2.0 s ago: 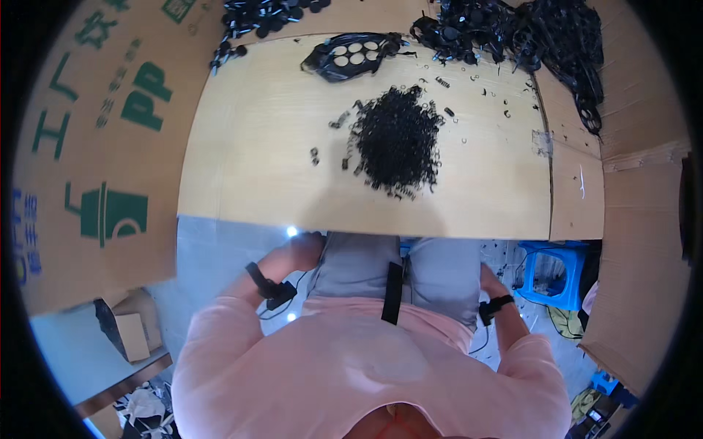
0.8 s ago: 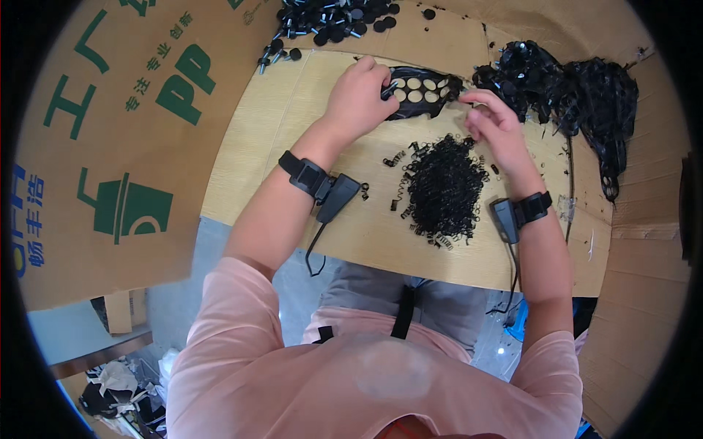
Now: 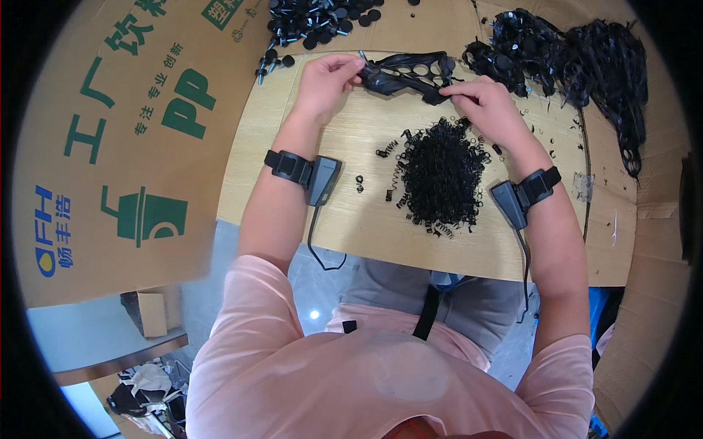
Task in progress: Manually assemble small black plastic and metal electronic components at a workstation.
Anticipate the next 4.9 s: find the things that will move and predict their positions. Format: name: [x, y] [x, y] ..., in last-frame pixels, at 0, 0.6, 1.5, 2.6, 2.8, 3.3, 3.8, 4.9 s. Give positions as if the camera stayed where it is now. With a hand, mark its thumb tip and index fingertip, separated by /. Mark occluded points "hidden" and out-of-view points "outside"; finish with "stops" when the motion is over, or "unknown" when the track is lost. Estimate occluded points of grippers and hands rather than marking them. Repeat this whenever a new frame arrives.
black perforated rubber sheet: [406, 75] [426, 72] [409, 68] stops
black knob with metal screw stem: [366, 64] [445, 86] [453, 95] [447, 100] [445, 103] [447, 98] [445, 100] [442, 105]
left hand: [362, 62]/[364, 64] [438, 86]/[442, 74] [437, 94]/[445, 86] [427, 96]/[439, 93] [429, 100]/[439, 94] [430, 101]/[440, 90] [428, 96]/[438, 88] [427, 105]/[438, 96]
right hand: [460, 96]/[449, 86] [463, 96]/[460, 66] [452, 106]/[450, 82] [452, 109]/[451, 87] [453, 110]/[449, 90] [450, 110]/[449, 89] [451, 108]/[455, 89] [450, 114]/[450, 94]

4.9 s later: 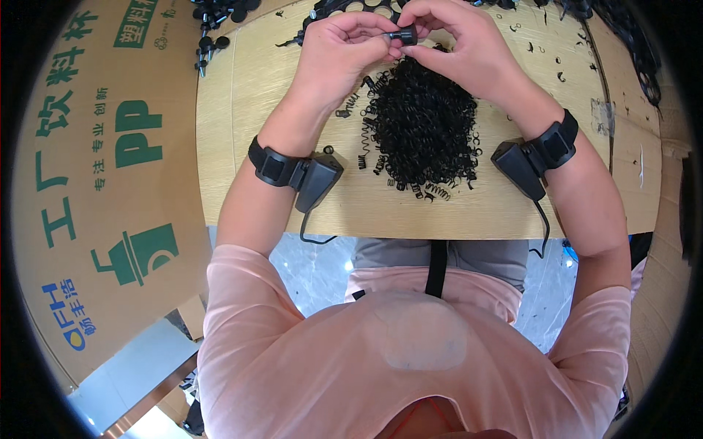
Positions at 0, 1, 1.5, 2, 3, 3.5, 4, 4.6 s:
black knob with metal screw stem: [403, 35] [405, 28] [404, 26] [415, 16] [411, 26] [409, 22] [411, 21] [414, 17]
left hand: [385, 40]/[396, 25] [380, 30]/[389, 17] [378, 36]/[383, 25] [389, 35]/[404, 40] [389, 25]/[399, 19] [403, 30]/[403, 20] [389, 21]/[390, 8] [385, 23]/outside
right hand: [415, 44]/[407, 20] [410, 37]/[408, 17] [415, 39]/[411, 15] [423, 30]/[422, 2] [418, 45]/[411, 16] [421, 38]/[411, 11] [421, 33]/[416, 10] [421, 24]/[415, 4]

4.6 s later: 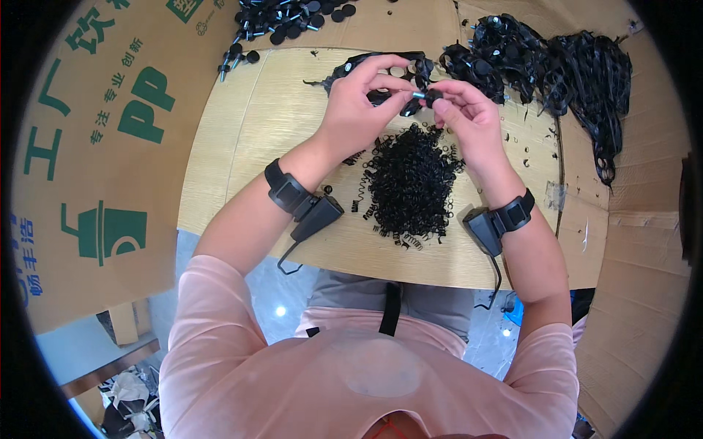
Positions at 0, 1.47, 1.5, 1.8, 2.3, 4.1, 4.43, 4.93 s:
left hand: [406, 95]/[409, 70] [339, 50]/[330, 32] [336, 49]/[327, 32] [358, 57]/[359, 31] [410, 112]/[412, 94] [413, 111]/[396, 116] [409, 104]/[394, 109] [408, 110]/[385, 111]
right hand: [433, 104]/[432, 86] [427, 105]/[432, 87] [427, 105]/[432, 88] [428, 106]/[431, 89] [424, 114]/[427, 93] [421, 119]/[425, 95] [423, 115]/[426, 94] [429, 102]/[431, 86]

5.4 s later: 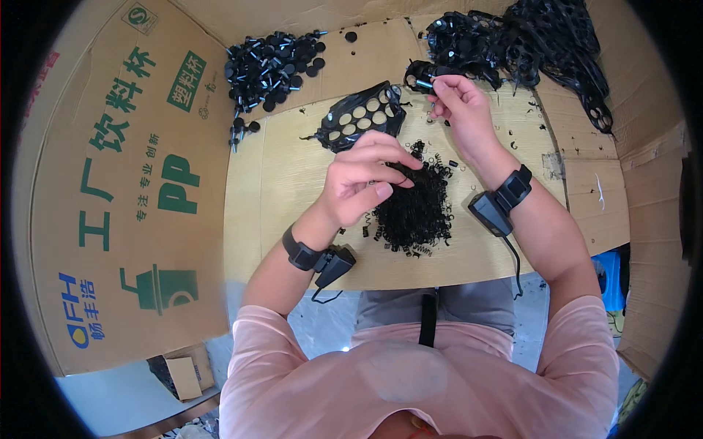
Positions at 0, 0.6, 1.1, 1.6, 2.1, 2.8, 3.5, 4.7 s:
black perforated rubber sheet: [360, 116] [360, 116] [360, 116] [360, 116] [360, 116] [351, 131] [356, 128] [354, 108]
black knob with metal screw stem: [429, 85] [424, 94] [408, 130] [351, 111] hidden hidden hidden hidden
black knob with metal screw stem: hidden hidden hidden hidden hidden hidden [344, 105] [396, 121]
left hand: [394, 188]/[404, 184] [407, 195]/[402, 191] [388, 131]/[388, 133] [349, 111]/[354, 125] [331, 111]/[328, 104] [336, 111]/[334, 110] [340, 110]/[341, 109] [386, 128]/[385, 114]
right hand: [439, 83]/[434, 81] [427, 96]/[427, 89] [413, 141]/[409, 120] [421, 132]/[416, 120] [420, 119]/[415, 115] [362, 121]/[346, 115] [368, 120]/[350, 118] [403, 135]/[391, 112]

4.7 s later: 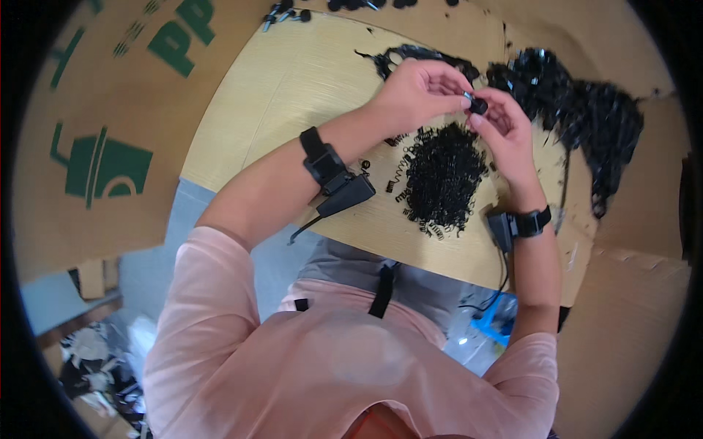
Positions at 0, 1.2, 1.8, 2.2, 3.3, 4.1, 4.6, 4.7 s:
black knob with metal screw stem: [476, 103] [463, 101] [463, 105] [461, 103] stops
left hand: [466, 103]/[472, 90] [452, 102]/[459, 88] [453, 103]/[458, 92] [451, 102]/[456, 92] [444, 108]/[452, 97] [458, 108]/[456, 102] [453, 108]/[455, 104] [451, 108]/[454, 104]
right hand: [472, 118]/[475, 92] [464, 114]/[466, 93] [465, 116]/[468, 95] [460, 118]/[461, 93] [458, 119]/[458, 97] [469, 111]/[458, 96] stops

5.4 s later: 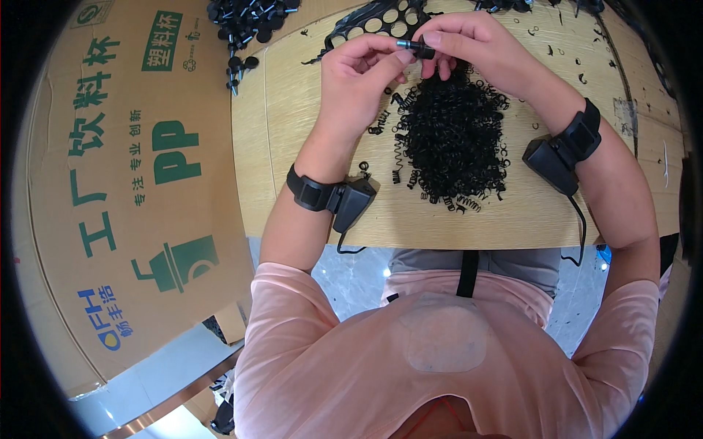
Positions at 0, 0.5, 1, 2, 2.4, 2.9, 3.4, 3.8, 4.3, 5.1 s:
black knob with metal screw stem: [417, 48] [421, 54] [417, 33] [420, 34] [413, 43] [432, 14] [431, 12] [417, 34] [424, 49] outside
left hand: [406, 55]/[407, 47] [401, 47]/[399, 37] [404, 58]/[406, 51] [398, 47]/[400, 43] [364, 30]/[370, 24] [250, 42]/[253, 43] [250, 38]/[254, 31] [406, 54]/[404, 32] [408, 58]/[410, 46] [417, 72]/[420, 70]
right hand: [427, 38]/[413, 46] [426, 42]/[418, 57] [427, 31]/[417, 27] [431, 37]/[416, 24] [423, 52]/[413, 40] [440, 21]/[432, 9] [442, 17]/outside [427, 46]/[417, 20] [422, 60]/[421, 42] outside

